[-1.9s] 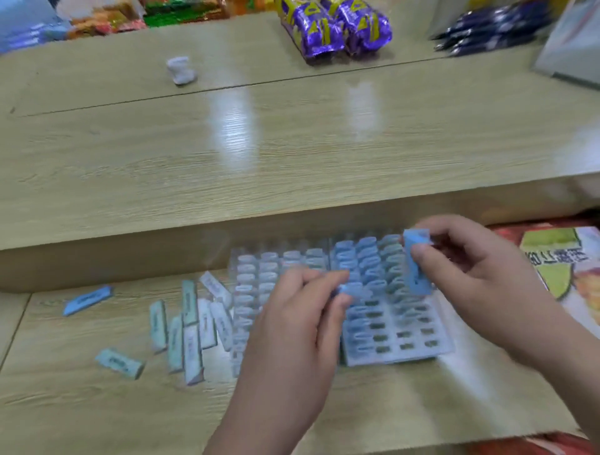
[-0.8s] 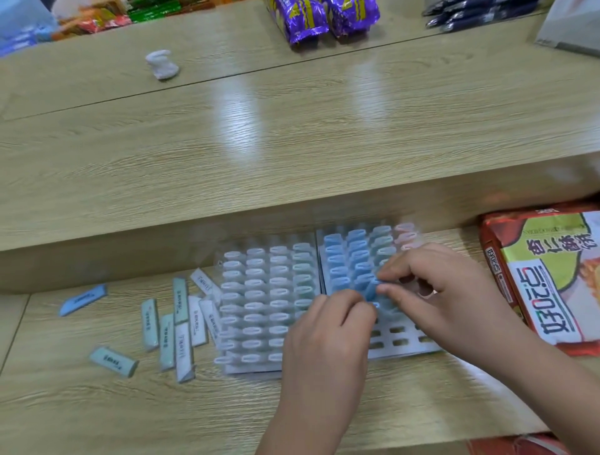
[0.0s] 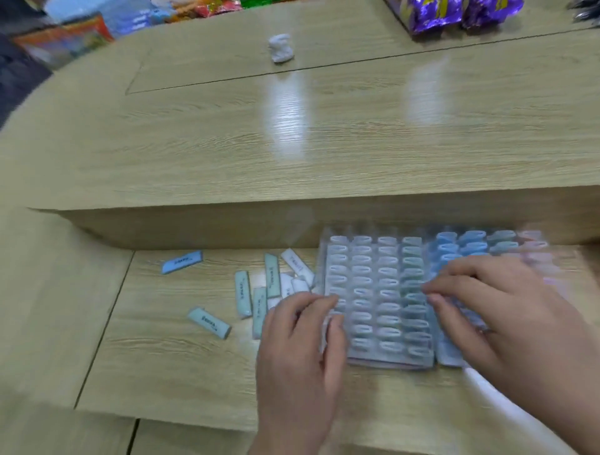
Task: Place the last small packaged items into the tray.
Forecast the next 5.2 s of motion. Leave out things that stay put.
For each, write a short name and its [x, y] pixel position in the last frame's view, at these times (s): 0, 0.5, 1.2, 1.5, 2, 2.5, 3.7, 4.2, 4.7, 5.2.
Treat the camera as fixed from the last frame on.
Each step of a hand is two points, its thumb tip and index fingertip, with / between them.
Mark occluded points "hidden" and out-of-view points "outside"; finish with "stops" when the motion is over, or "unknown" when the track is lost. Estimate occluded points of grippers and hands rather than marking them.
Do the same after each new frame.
blue eraser: [182, 262] [182, 262] [182, 262] [182, 262] [182, 262] [182, 262] [180, 263] [219, 271] [517, 293] [509, 311]
green eraser: [209, 323] [213, 323] [232, 283] [459, 310] [559, 339] hidden hidden hidden hidden hidden
green eraser: [243, 294] [243, 294] [243, 294] [243, 294] [243, 294] [243, 294] [210, 271] [246, 317] [541, 355] hidden
green eraser: [259, 312] [251, 304] [327, 276] [579, 300] [548, 328] [525, 338] hidden hidden hidden hidden
left hand: [334, 317]/[334, 295] [212, 337]/[203, 305] [224, 288]/[218, 263] [463, 312]/[477, 302] [554, 341]/[558, 339] [541, 356]/[551, 358] [171, 275]/[165, 264] [202, 278]/[201, 260] [498, 290]/[516, 280] [507, 310]/[498, 307]
right hand: [442, 290]/[433, 288] [232, 324]/[250, 292] [352, 279]/[329, 255] outside [575, 337]/[577, 325] [563, 351]/[544, 337] [206, 277]/[225, 266] [254, 325]/[243, 308] [599, 379]/[589, 433] [542, 360]/[526, 354]

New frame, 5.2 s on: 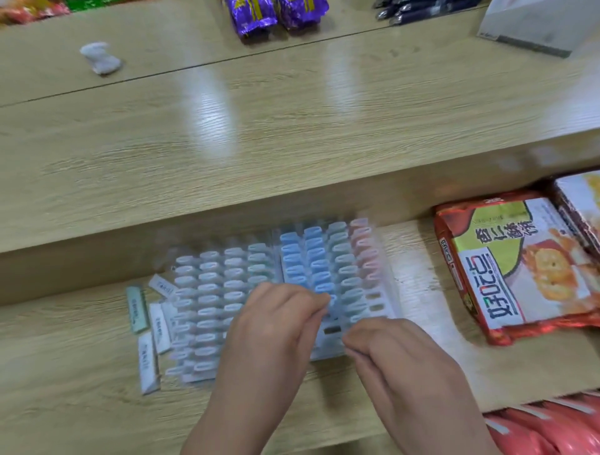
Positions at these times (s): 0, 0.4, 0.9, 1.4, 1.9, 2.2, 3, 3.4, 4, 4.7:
green eraser: [137, 309] [137, 309] [137, 309] [132, 295] [113, 299] [360, 298] [375, 304] [338, 322] [330, 326] hidden
white eraser: [147, 362] [147, 362] [147, 362] [138, 356] [97, 378] [213, 352] [306, 328] [275, 335] [272, 337] [399, 288]
left hand: [321, 303]/[322, 300] [325, 312]/[325, 312] [107, 316]/[112, 303] [135, 361]/[121, 361] [82, 390]/[96, 378] [206, 366]/[197, 330] [305, 334]/[306, 308] [271, 346]/[267, 316] [261, 350]/[260, 314] [349, 344]/[353, 320]
right hand: [353, 343]/[346, 339] [355, 348]/[337, 339] [152, 357]/[161, 341] [120, 303]/[140, 287] [102, 309]/[97, 273] [369, 282]/[366, 277] [394, 297]/[402, 287] [350, 328]/[340, 318] [366, 337]/[336, 322] [414, 292]/[411, 274]

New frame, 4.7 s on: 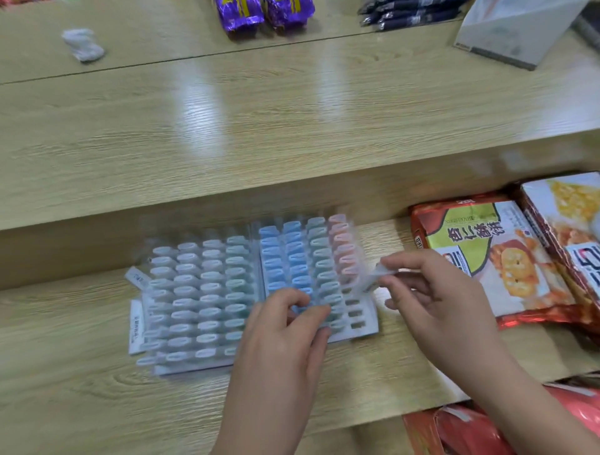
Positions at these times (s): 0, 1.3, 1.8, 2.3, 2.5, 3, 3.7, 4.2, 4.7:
white eraser: [136, 326] [99, 331] outside [179, 304] [333, 315] [362, 307] hidden hidden hidden
white eraser: [162, 320] [162, 320] [162, 320] [162, 320] [162, 320] [162, 320] [162, 320] [132, 349] [122, 342]
white eraser: [140, 280] hidden [59, 302] [366, 253] [404, 286] [370, 288] [354, 292] hidden hidden
left hand: [323, 335]/[327, 311] [97, 357]/[78, 353] outside [172, 339]/[182, 308] [337, 325]/[337, 313] [361, 321]/[359, 320] [352, 330]/[347, 313] [40, 391]/[49, 373] [18, 427]/[33, 401]
right hand: [384, 282]/[381, 265] [118, 286]/[114, 280] [34, 300]/[21, 287] [367, 264]/[361, 241] [424, 270]/[398, 242] [382, 288]/[374, 273] [393, 300]/[352, 289] [73, 356]/[52, 348] [31, 358]/[33, 351]

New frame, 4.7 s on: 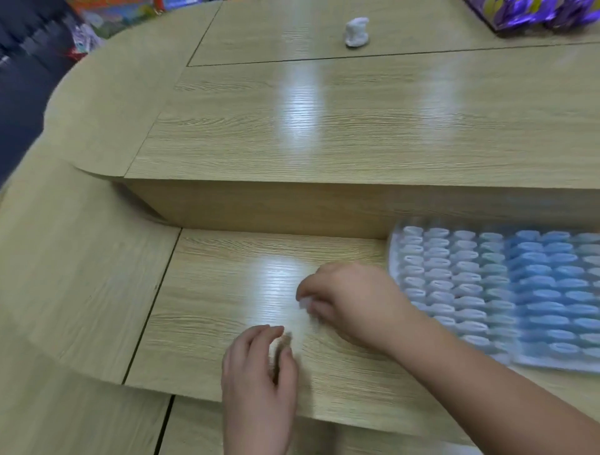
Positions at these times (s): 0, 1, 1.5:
white eraser: [306, 302] outside outside
left hand: [288, 350]/[286, 332] [596, 357]/[583, 330] [579, 357]/[588, 322]
right hand: [303, 296]/[297, 291] outside outside

